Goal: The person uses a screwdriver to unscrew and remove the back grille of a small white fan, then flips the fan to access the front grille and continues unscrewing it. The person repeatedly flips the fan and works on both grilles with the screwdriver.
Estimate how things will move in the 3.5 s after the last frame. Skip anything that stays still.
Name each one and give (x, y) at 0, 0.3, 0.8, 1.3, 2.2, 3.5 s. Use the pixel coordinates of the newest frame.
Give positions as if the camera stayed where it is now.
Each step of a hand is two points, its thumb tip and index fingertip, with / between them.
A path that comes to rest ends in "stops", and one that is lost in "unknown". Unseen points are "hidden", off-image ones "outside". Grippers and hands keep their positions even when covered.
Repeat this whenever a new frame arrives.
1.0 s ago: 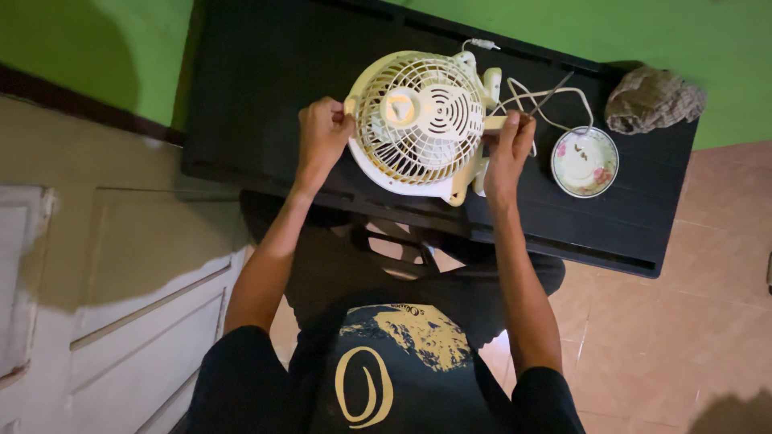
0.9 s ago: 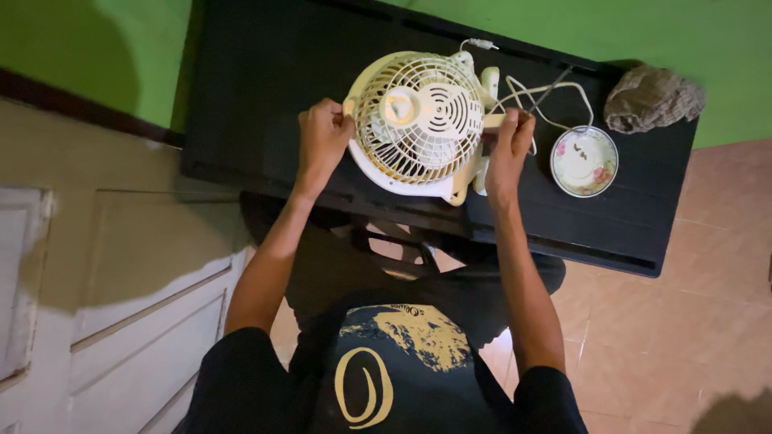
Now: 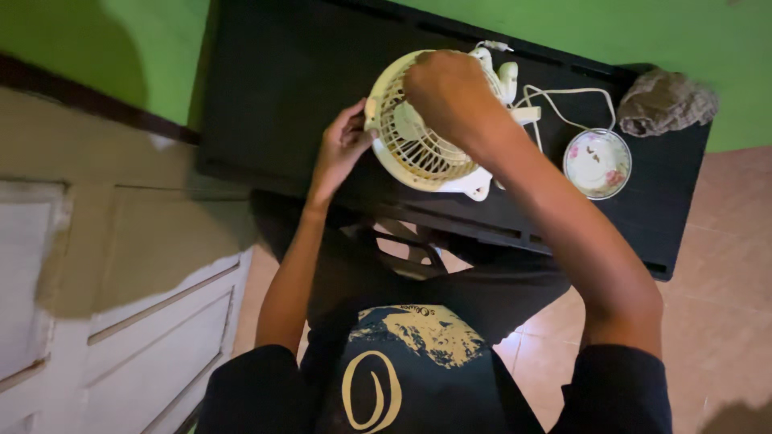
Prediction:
small white fan: (437, 121) (462, 121) (481, 131) (463, 126) (466, 131) (470, 134)
thin metal screwdriver: hidden hidden (495, 196) (568, 188) (540, 170) (520, 171)
left hand: (377, 135)/(367, 103) (404, 169)/(389, 146) (495, 171)/(500, 99) (498, 170)/(473, 107) (509, 180)/(520, 115) (519, 176)/(526, 112)
right hand: (419, 97)/(420, 92) (429, 137)/(430, 133) (520, 207)/(518, 198) (584, 196)/(586, 189) (547, 171)/(564, 172) (530, 182)/(534, 180)

